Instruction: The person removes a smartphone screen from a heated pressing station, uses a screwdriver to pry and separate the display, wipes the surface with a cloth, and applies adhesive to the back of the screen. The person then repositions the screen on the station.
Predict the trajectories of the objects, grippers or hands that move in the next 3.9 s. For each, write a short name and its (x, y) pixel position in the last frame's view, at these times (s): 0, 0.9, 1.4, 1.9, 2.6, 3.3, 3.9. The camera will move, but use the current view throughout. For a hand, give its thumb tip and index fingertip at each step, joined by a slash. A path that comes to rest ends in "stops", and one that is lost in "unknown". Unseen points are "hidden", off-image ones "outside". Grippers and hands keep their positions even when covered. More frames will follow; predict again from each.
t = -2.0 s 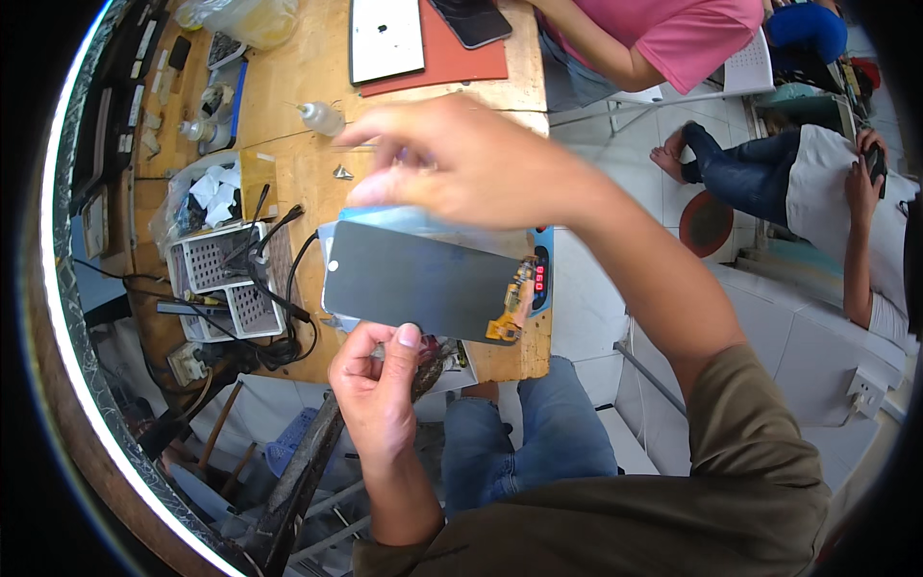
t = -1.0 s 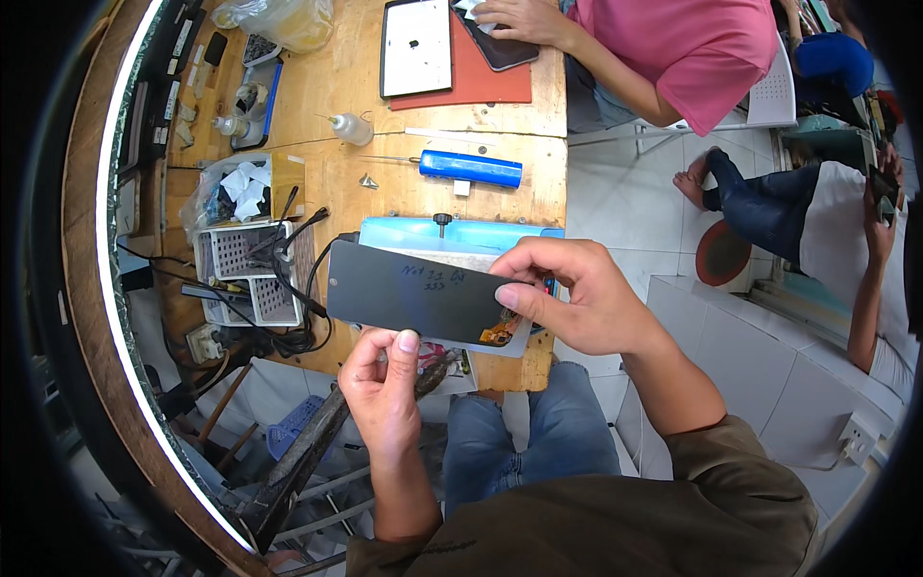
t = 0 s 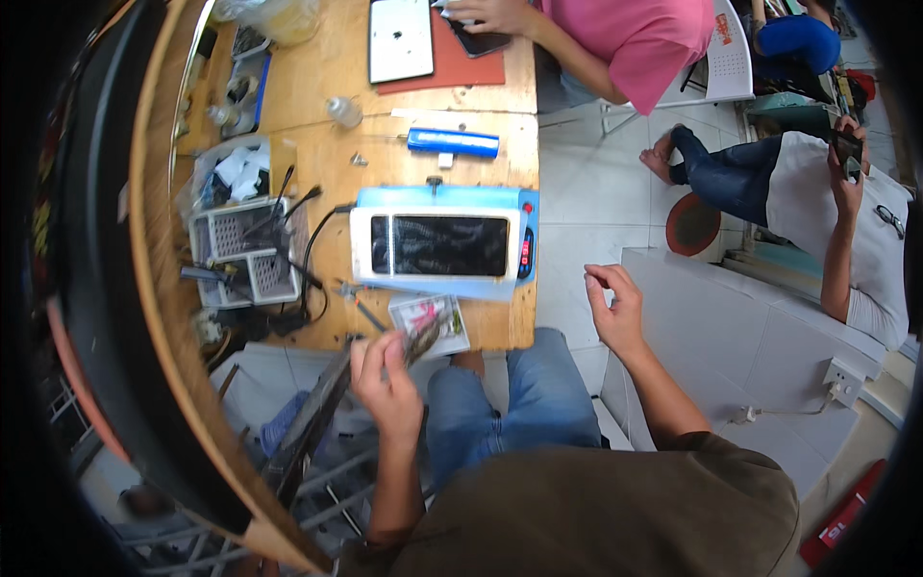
small folded white cloth: (446, 160) (446, 160) (451, 145) (456, 130) hidden hidden hidden
left hand: (390, 345)/(395, 336) (400, 304)/(392, 303) (393, 368)/(369, 364) outside outside/(245, 571) (240, 546)/(238, 535) (247, 562)/(239, 550)
right hand: (590, 281)/(588, 269) (621, 329)/(619, 321) (470, 176)/(462, 172) (461, 147)/(454, 135) outside outside outside

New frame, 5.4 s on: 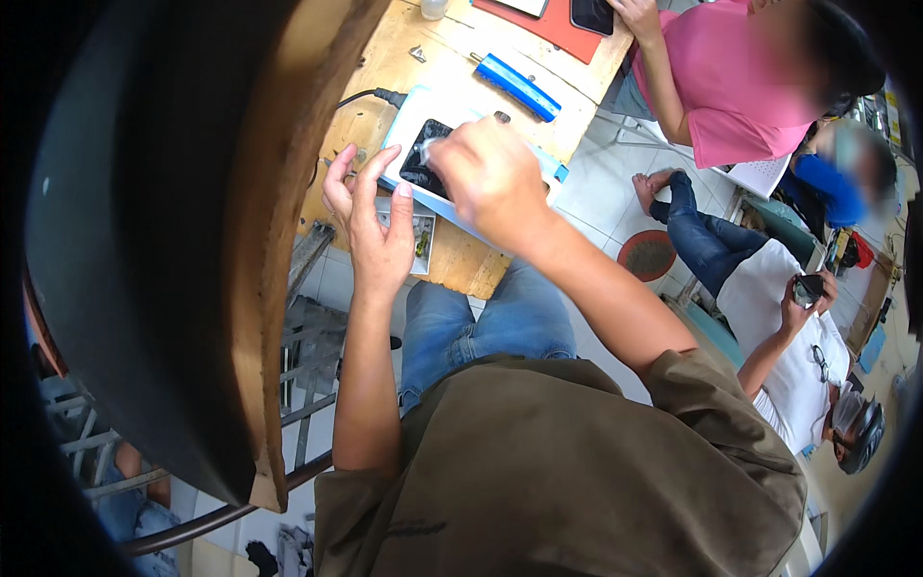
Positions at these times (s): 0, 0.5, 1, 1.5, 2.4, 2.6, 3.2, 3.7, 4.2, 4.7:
small folded white cloth: (431, 147) (421, 156) (411, 165) (401, 173) (472, 203) (458, 184) (502, 186) (515, 193) (443, 166) (453, 175)
left hand: (405, 185)/(396, 153) (408, 187)/(366, 143) (382, 181)/(364, 148) (390, 158)/(415, 151) (386, 166)/(410, 156) (382, 168)/(409, 156) (405, 183)/(358, 148) (406, 181)/(358, 149) stops
right hand: (445, 178)/(445, 164) (426, 172)/(423, 164) (433, 174)/(438, 167) (436, 211)/(432, 198) (483, 220)/(482, 208) (474, 208)/(470, 192) (510, 217)/(503, 195) (507, 217)/(508, 197) (458, 204)/(459, 187) (447, 174)/(434, 157)

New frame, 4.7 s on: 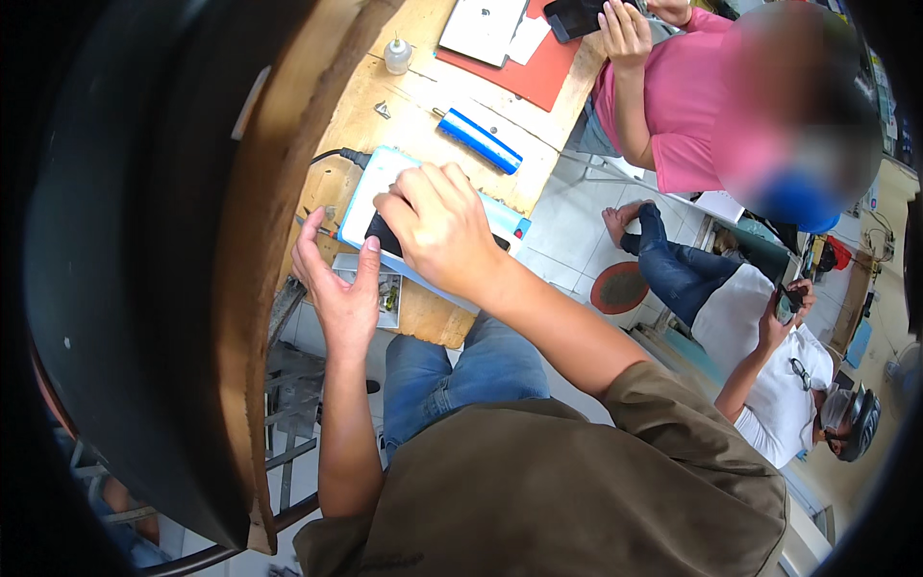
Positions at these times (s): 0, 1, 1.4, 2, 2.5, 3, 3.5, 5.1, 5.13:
small folded white cloth: (416, 234) (437, 252) (465, 262) hidden hidden hidden (478, 265) (478, 277) (487, 262)
left hand: (373, 241)/(320, 211) (377, 245)/(328, 226) (384, 250)/(332, 229) (367, 245)/(325, 234) (367, 245)/(324, 230) (370, 244)/(325, 225) (363, 237)/(319, 219) (351, 237)/(312, 216) (351, 238)/(313, 216)
right hand: (411, 232)/(398, 215) (452, 267)/(438, 251) (469, 264)/(452, 250) (399, 234)/(390, 216) (397, 233)/(396, 217) (395, 252)/(394, 236) (475, 288)/(470, 265) (484, 282)/(489, 275) (486, 283)/(492, 276)

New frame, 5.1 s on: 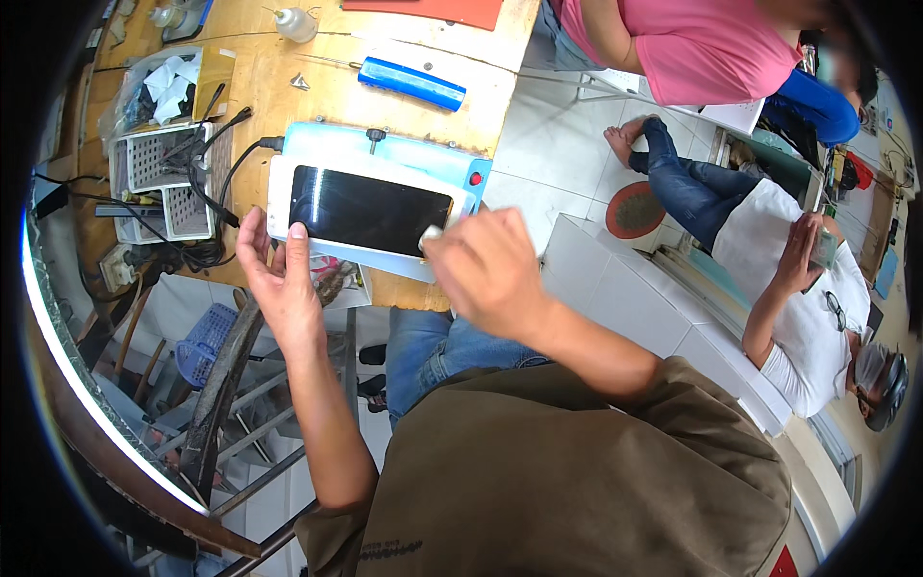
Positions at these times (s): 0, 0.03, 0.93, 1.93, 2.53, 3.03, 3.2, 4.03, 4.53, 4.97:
small folded white cloth: (431, 235) (438, 216) (429, 260) (465, 150) (420, 191) (390, 235) (376, 176) (423, 190) (355, 192) (345, 204)
right hand: (441, 239)/(442, 230) (443, 239)/(445, 231) (437, 274)/(439, 264) (456, 202)/(458, 191) (434, 219)/(435, 211) (409, 236)/(405, 229) (398, 201)/(400, 191) (424, 210)/(414, 195) (380, 221)/(375, 207) (367, 231)/(366, 223)

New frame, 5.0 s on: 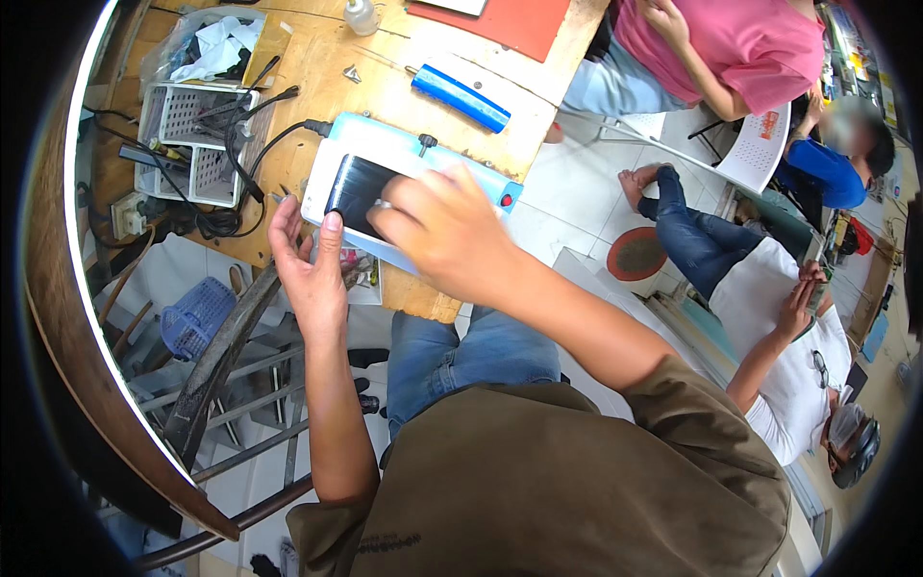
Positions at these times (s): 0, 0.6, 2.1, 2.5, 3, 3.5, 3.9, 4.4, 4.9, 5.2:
black smartphone screen with orange flex cable: (361, 195) (361, 195) (361, 195) (361, 195) (361, 195) (361, 195) (361, 195) (409, 205) (408, 189) (411, 187)
small folded white cloth: (381, 206) hidden (444, 302) (481, 209) (448, 303) (449, 2) hidden hidden hidden hidden
left hand: (325, 215)/(292, 200) (314, 210)/(287, 198) (322, 197)/(293, 174) (326, 190)/(293, 172) (329, 215)/(296, 193) (387, 253)/(418, 188) (380, 244)/(409, 197) (371, 229)/(411, 169) (370, 210)/(413, 154) (386, 193)/(406, 158)
right hand: (397, 237)/(398, 229) (378, 248)/(368, 233) (444, 295)/(451, 289) (473, 221)/(483, 213) (450, 292)/(453, 283) (444, 4)/(445, 10) (537, 170)/(533, 163) (526, 232)/(530, 232) (563, 278)/(557, 279) (556, 261)/(556, 249)

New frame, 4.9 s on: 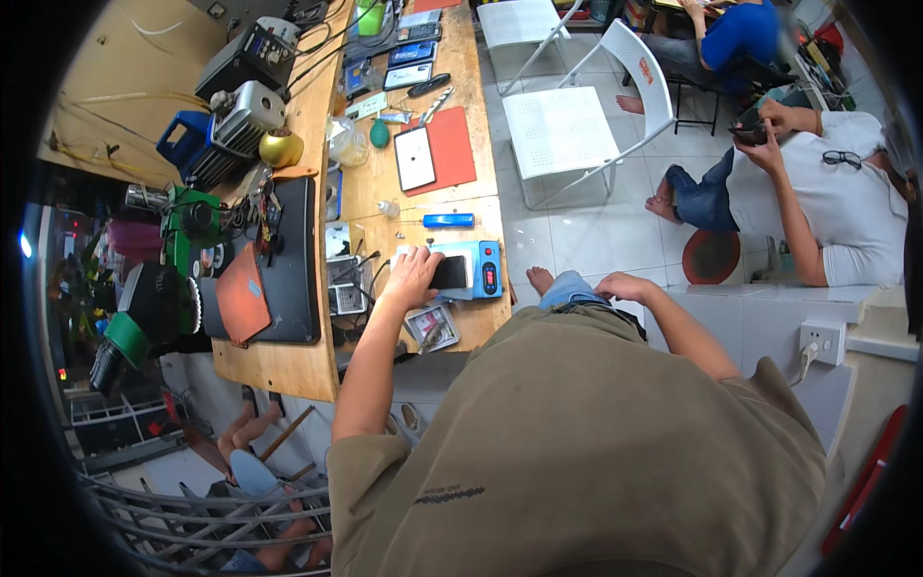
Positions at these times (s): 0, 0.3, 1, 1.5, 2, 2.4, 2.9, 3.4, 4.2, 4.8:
black smartphone screen with orange flex cable: (443, 273) (440, 269) (438, 249) (434, 247) (431, 235) (426, 202) (395, 186) (388, 205) (379, 201) (364, 210)
left hand: (433, 293)/(439, 256) (432, 278)/(436, 259) (429, 264)/(426, 239) (434, 275)/(422, 257) (436, 271)/(425, 256) (417, 245)/(418, 209) (393, 240)/(400, 214) (392, 246)/(397, 224) (387, 252)/(395, 236) (378, 258)/(381, 241)
right hand: (591, 291)/(596, 298) (577, 282)/(581, 277) (482, 254)/(486, 258) (486, 246)/(492, 250) (493, 236)/(493, 238) (476, 159)/(467, 208) (467, 146)/(457, 206) unknown

